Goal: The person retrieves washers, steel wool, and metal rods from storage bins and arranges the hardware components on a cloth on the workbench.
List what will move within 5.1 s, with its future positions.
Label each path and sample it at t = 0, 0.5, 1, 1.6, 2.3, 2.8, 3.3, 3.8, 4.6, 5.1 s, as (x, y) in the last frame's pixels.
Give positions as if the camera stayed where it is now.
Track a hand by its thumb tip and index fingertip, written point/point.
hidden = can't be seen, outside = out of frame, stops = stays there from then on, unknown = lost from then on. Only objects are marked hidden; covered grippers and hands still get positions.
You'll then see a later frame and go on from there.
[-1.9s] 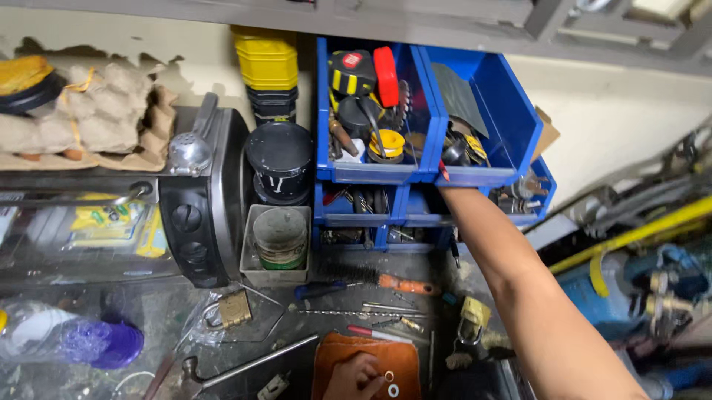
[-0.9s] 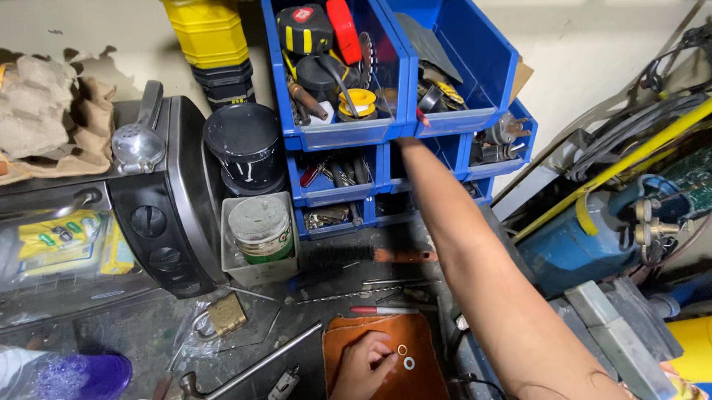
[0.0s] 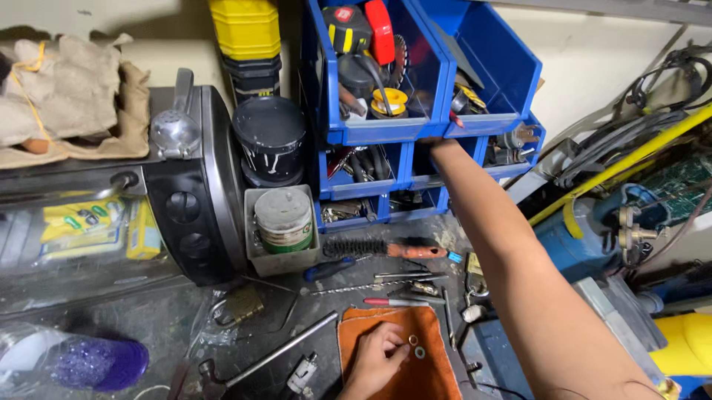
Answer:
gray steel wool pad: (415, 158) (426, 153) (409, 152) (423, 154) (442, 157) (479, 222) (491, 253) (528, 285) outside outside
left hand: (405, 348)/(400, 333) (407, 331)/(401, 315) (405, 231)/(406, 220) (387, 236)/(386, 223) (399, 279)/(400, 269) (434, 274)/(436, 265) (466, 283)/(463, 260) (452, 311)/(454, 302) (472, 378)/(474, 365) outside/(495, 389)
right hand: (411, 122)/(411, 112) (438, 158)/(436, 135) (407, 161)/(416, 158) (429, 144)/(423, 133) (464, 159)/(459, 148) (504, 233)/(496, 209) (512, 266)/(498, 252) (559, 299)/(547, 264) outside outside

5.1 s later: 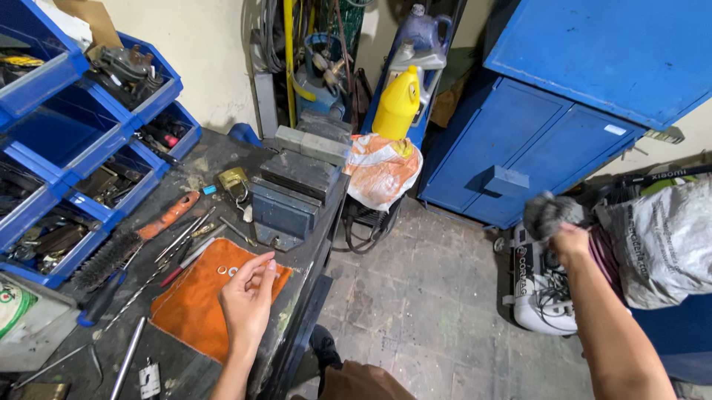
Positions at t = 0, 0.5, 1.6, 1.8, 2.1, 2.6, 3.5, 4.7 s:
gray steel wool pad: (550, 214) (515, 249) (422, 167) (397, 179) (388, 186) (393, 187) hidden (301, 182)
left hand: (272, 266)/(271, 256) (269, 263)/(268, 253) (288, 247)/(288, 239) (323, 214)/(314, 193) (354, 189)/(346, 176) (351, 189)/(345, 170) (317, 237)/(311, 221) (287, 242)/(272, 228)
right hand: (540, 239)/(550, 235) (528, 248)/(539, 246) (455, 131)/(448, 132) (423, 133)/(412, 135) (409, 142)/(398, 143) (429, 158)/(421, 157) (536, 285)/(543, 281) (331, 142)/(314, 134)

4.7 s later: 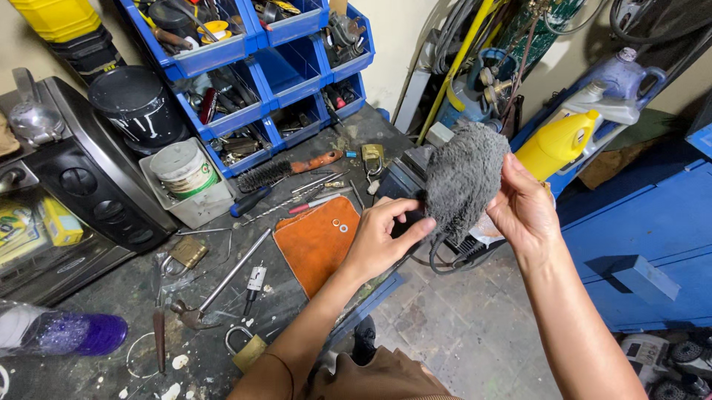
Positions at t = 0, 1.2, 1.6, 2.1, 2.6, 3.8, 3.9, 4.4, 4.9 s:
gray steel wool pad: (464, 180) (427, 177) (424, 166) (431, 160) (419, 154) (407, 169) (411, 174) (411, 174) (418, 176)
left hand: (431, 225)/(420, 207) (432, 153)/(427, 151) (422, 143)/(418, 141) (421, 180)/(405, 157) (398, 150)/(392, 148) (407, 173)/(402, 171) (404, 171)/(399, 172) (385, 160)/(387, 164) (391, 174)/(379, 162)
right hand: (509, 157)/(494, 144) (450, 172)/(446, 161) (440, 182)/(431, 173) (448, 163)/(439, 149) (446, 153)/(443, 131) (426, 171)/(421, 161) (432, 169)/(427, 160) (447, 173)/(447, 156) (436, 169)/(427, 162)

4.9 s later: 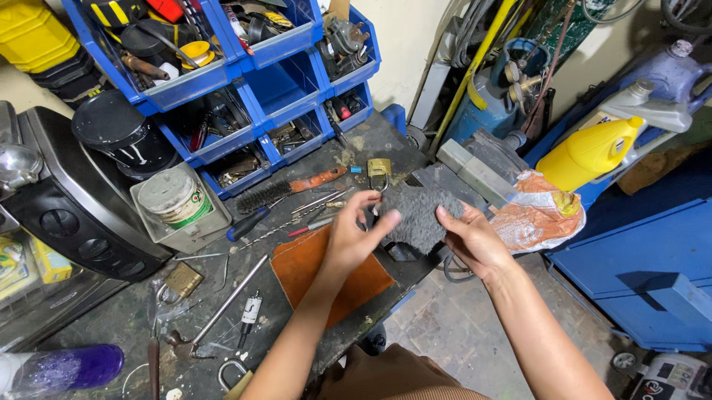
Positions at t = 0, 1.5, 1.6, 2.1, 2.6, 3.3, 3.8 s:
gray steel wool pad: (419, 217) (285, 94) hidden hidden hidden hidden hidden
left hand: (388, 214)/(376, 198) (313, 235)/(309, 232) (311, 239)/(306, 235) (324, 262)/(317, 258) (323, 277)/(318, 272) (311, 272)/(308, 271) (319, 274)/(313, 269)
right hand: (440, 211)/(430, 199) (280, 79)/(286, 65) (275, 75)/(277, 62) (269, 75)/(265, 66) (307, 96)/(301, 91) (281, 60)/(275, 42) (279, 82)/(272, 69)

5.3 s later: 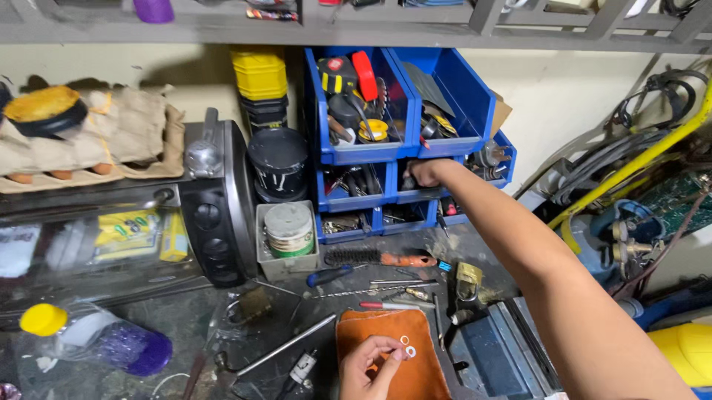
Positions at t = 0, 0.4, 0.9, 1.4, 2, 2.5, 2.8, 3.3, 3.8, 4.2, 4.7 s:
gray steel wool pad: (408, 178) (407, 177) (412, 177) (417, 177) (444, 194) (407, 177) (403, 183) (401, 184) (399, 184) (397, 185) (415, 182)
left hand: (399, 351)/(398, 349) (389, 360)/(389, 355) (410, 357)/(411, 354) (419, 347)/(418, 346) (424, 348)/(426, 348) (418, 345)/(420, 344) (420, 350)/(421, 350) (401, 362)/(403, 362) (383, 355)/(385, 351) (418, 346)/(419, 344) (398, 346)/(397, 340)
right hand: (423, 180)/(414, 178) (418, 187)/(419, 183) (400, 179)/(394, 177) (420, 154)/(418, 155) (455, 185)/(443, 177) (405, 179)/(401, 174) (406, 191)/(399, 190) (415, 178)/(407, 173) (388, 159)/(380, 150) (407, 185)/(393, 182) (376, 152)/(370, 140)

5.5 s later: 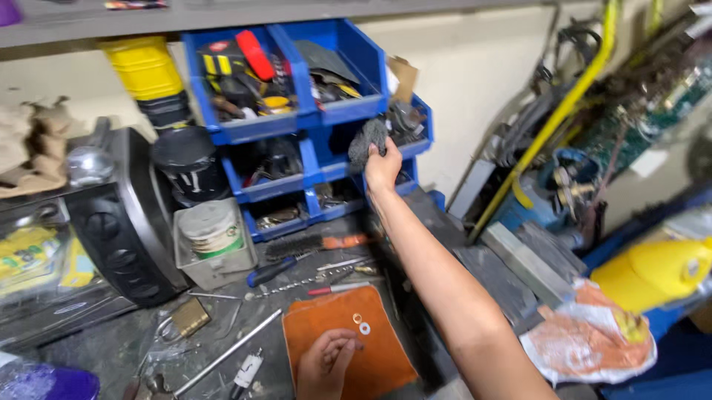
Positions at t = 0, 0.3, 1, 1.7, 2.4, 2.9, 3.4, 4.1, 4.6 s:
gray steel wool pad: (367, 144) (405, 152) (347, 138) (370, 161) (402, 194) outside outside hidden hidden
left hand: (352, 343)/(354, 335) (349, 288)/(349, 278) (303, 163)/(302, 160) (290, 166)/(290, 164) (346, 226)/(348, 221) (478, 343)/(482, 333) outside outside outside
right hand: (373, 146)/(382, 135) (412, 152)/(414, 142) (359, 149)/(351, 136) (332, 160)/(315, 160) (418, 188)/(412, 167) outside outside unknown

